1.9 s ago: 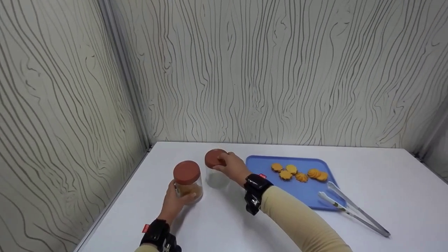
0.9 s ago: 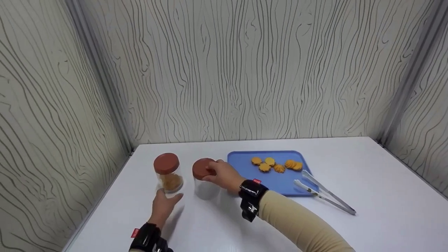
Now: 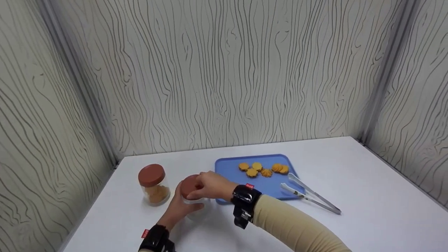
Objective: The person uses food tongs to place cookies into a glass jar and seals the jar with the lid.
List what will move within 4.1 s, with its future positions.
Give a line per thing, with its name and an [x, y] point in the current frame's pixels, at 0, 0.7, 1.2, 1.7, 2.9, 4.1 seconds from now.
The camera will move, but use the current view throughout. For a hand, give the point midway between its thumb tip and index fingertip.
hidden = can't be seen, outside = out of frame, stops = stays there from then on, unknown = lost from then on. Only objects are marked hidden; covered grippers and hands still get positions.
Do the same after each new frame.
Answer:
red-brown jar lid: [193, 187] [191, 188] [192, 188] [193, 190] [192, 190] [208, 175]
right hand: [199, 200] [191, 196] [190, 199] [194, 204] [192, 201] [210, 185]

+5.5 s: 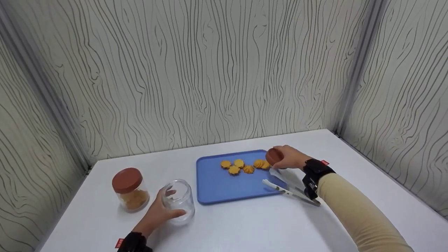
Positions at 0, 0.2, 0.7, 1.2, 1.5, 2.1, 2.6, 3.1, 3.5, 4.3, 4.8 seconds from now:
red-brown jar lid: [275, 157] [284, 158] [293, 166] [294, 172] stops
white-tipped food tongs: [290, 189] [290, 189] [290, 189] [290, 189] [290, 189] [290, 189] [290, 189] [291, 192] [290, 186] [281, 174] [279, 173]
right hand: [277, 166] [286, 167] [294, 173] [295, 180] [299, 173] [302, 181] [295, 195] [295, 201] [295, 194] [289, 184] [288, 183]

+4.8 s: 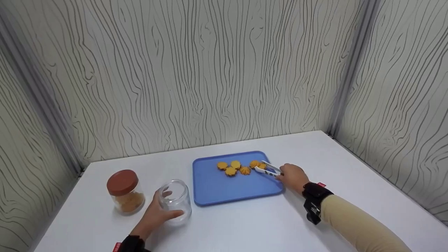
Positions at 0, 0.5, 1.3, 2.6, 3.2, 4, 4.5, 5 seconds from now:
white-tipped food tongs: [279, 173] [282, 171] [275, 170] [248, 177] [233, 177] [215, 183] [205, 186] [200, 189]
round golden cookie: [262, 166] [264, 164] [255, 162] [226, 170] [208, 172] [190, 177] [181, 182] [175, 185]
right hand: [285, 184] [288, 183] [280, 182] [254, 184] [238, 186] [221, 191] [211, 196] [206, 200]

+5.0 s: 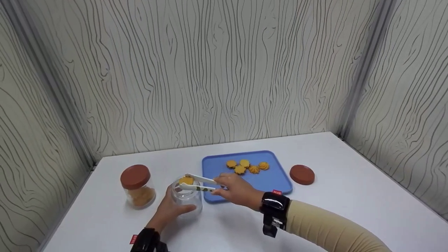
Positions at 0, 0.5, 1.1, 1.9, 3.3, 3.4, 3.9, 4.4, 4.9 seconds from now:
white-tipped food tongs: [211, 185] [210, 185] [231, 183] [244, 184] [258, 182] [258, 182] [260, 182] [259, 178] [257, 178]
round golden cookie: [186, 181] [187, 207] stops
right hand: [216, 196] [215, 196] [235, 193] [247, 193] [262, 192] [262, 193] [264, 191] [264, 190] [261, 188]

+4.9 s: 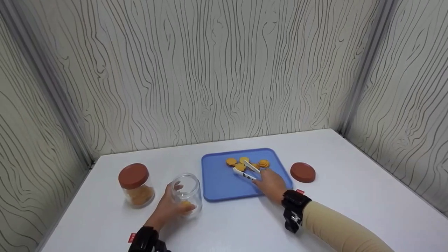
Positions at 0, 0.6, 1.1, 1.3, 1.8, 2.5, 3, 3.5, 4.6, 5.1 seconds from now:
white-tipped food tongs: [257, 176] [256, 176] [259, 175] [260, 176] [260, 176] [253, 179] [247, 181] [234, 184] [218, 187] [214, 187]
flower-shaped golden cookie: [240, 167] [239, 168] [241, 165] [241, 165] [240, 167] [231, 169] [224, 170] [208, 173] [193, 179] [189, 178]
right hand: [261, 187] [260, 188] [263, 185] [264, 187] [264, 188] [256, 190] [251, 192] [238, 194] [223, 197] [219, 196]

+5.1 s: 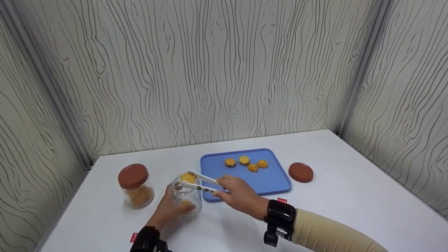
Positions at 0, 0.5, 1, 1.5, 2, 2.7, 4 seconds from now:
white-tipped food tongs: [214, 187] [216, 185] [229, 186] [242, 188] [248, 187] [251, 185] [249, 174]
flower-shaped golden cookie: [188, 178] [185, 200] stops
right hand: [218, 196] [221, 192] [233, 193] [245, 195] [252, 196] [254, 193] [254, 186]

